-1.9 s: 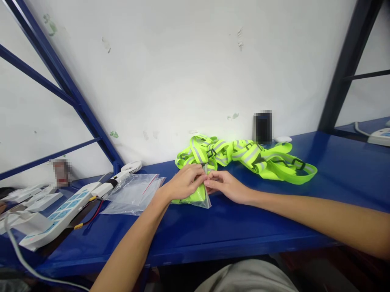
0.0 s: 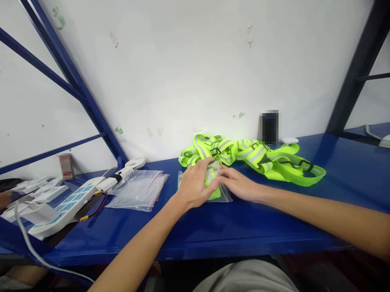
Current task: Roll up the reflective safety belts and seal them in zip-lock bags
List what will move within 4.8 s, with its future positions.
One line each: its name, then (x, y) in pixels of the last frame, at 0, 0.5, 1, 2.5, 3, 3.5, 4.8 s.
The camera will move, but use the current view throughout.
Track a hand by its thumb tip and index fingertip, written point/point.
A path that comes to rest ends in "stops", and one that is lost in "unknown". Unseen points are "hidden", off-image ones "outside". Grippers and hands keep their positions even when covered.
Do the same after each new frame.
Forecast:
neon yellow reflective safety belt: (211, 184) (275, 121) (245, 101) (216, 169) (192, 158) (208, 164) (208, 168)
clear zip-lock bag: (212, 187) (215, 208) (136, 173) (122, 192) stops
left hand: (219, 178)/(216, 161) (221, 205)/(214, 184) (136, 152)/(143, 150) unknown
right hand: (213, 177)/(219, 185) (285, 92)/(285, 102) (255, 21)/(251, 21) (222, 158)/(220, 157) (210, 131)/(207, 102) (215, 155)/(210, 153) (218, 163)/(210, 150)

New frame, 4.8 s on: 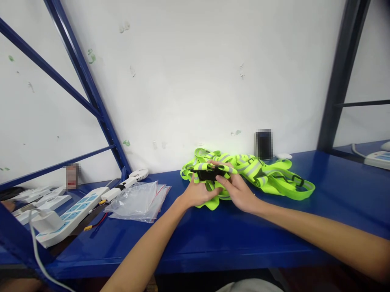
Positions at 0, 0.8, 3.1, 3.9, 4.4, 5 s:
neon yellow reflective safety belt: (208, 180) (191, 162) (212, 149) (212, 148) (200, 159) (192, 171)
left hand: (220, 188)/(219, 177) (184, 156)/(195, 164) (191, 177)/(194, 176) (188, 163)/(189, 175) (192, 145)/(183, 137) (191, 171)/(190, 160)
right hand: (217, 176)/(211, 164) (202, 122)/(203, 118) (235, 116)/(236, 112) (238, 115)/(241, 111) (213, 126)/(215, 123) (205, 138)/(196, 134)

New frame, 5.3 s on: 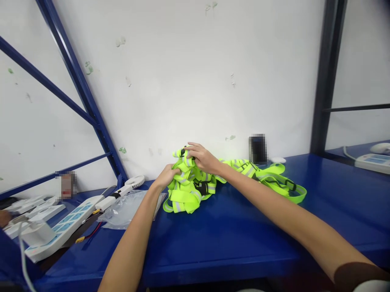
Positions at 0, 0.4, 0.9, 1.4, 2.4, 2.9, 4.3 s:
neon yellow reflective safety belt: (185, 182) (187, 180) (193, 184) (192, 179) (199, 185) (197, 177) (191, 170)
left hand: (181, 174)/(182, 172) (186, 171)/(185, 161) (175, 155)/(187, 155) (185, 164)/(179, 155) (176, 158)/(188, 157) (181, 159)/(183, 153) (186, 165)/(179, 154)
right hand: (194, 159)/(186, 161) (187, 161)/(184, 146) (195, 163)/(180, 161) (189, 162)/(188, 144) (184, 171)/(172, 164) (196, 157)/(186, 147) (194, 155)/(190, 143)

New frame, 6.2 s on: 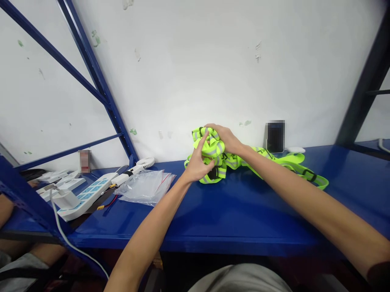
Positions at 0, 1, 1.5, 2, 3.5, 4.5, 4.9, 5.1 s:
neon yellow reflective safety belt: (208, 148) (200, 159) (201, 149) (199, 136) (199, 155) (203, 148) (203, 145) (198, 149)
clear zip-lock bag: (141, 185) (141, 185) (141, 185) (141, 185) (141, 185) (160, 159) (182, 152) (188, 160)
left hand: (217, 159)/(207, 135) (192, 147)/(187, 154) unknown
right hand: (212, 143)/(204, 128) (211, 157)/(204, 157) (207, 146)/(200, 140) unknown

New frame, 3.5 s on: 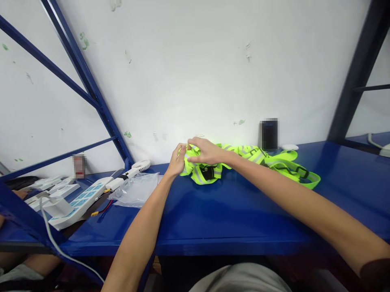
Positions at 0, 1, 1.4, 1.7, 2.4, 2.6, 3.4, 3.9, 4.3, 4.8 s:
neon yellow reflective safety belt: (193, 157) (198, 149) (197, 147) (192, 151) (197, 148) (195, 149) (195, 154) (197, 157) (199, 157) (196, 154)
clear zip-lock bag: (135, 189) (153, 163) (175, 155) (181, 163) (172, 160) (170, 161) (173, 164) (181, 178) (183, 176) (174, 167)
left hand: (186, 146)/(190, 151) (160, 156)/(159, 164) (178, 154)/(175, 159) (182, 156)/(180, 162) (197, 159)/(185, 141) (197, 159)/(182, 139) (202, 165)/(190, 143) (205, 170)/(193, 141) (208, 172)/(194, 139) (203, 162)/(192, 141)
right hand: (188, 160)/(188, 152) (194, 142)/(198, 145) (201, 133)/(198, 123) (199, 137)/(192, 138) (202, 135)/(199, 137) (195, 141)/(196, 141) (195, 150)/(192, 142) (198, 156)/(197, 150) (199, 156)/(200, 150) (192, 150)/(192, 143)

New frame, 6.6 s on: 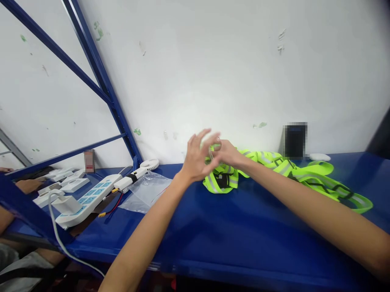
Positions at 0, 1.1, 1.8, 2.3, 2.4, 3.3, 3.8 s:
neon yellow reflective safety belt: (213, 154) (196, 145) (203, 168) (209, 179) (209, 179) (213, 183) (215, 185)
clear zip-lock bag: (208, 156) (198, 143) (202, 166) (204, 177) (204, 178) (208, 181) (210, 184)
left hand: (219, 156)/(217, 134) (200, 128)/(197, 137) (196, 149)/(198, 150) (208, 163)/(207, 171) (207, 164)/(207, 170) (214, 169)/(213, 173) (218, 175)/(219, 175)
right hand: (203, 155)/(204, 149) (213, 136)/(207, 138) (210, 151)/(205, 154) (217, 172)/(215, 178) (217, 172)/(214, 177) (219, 173)/(215, 170) (222, 173)/(218, 174)

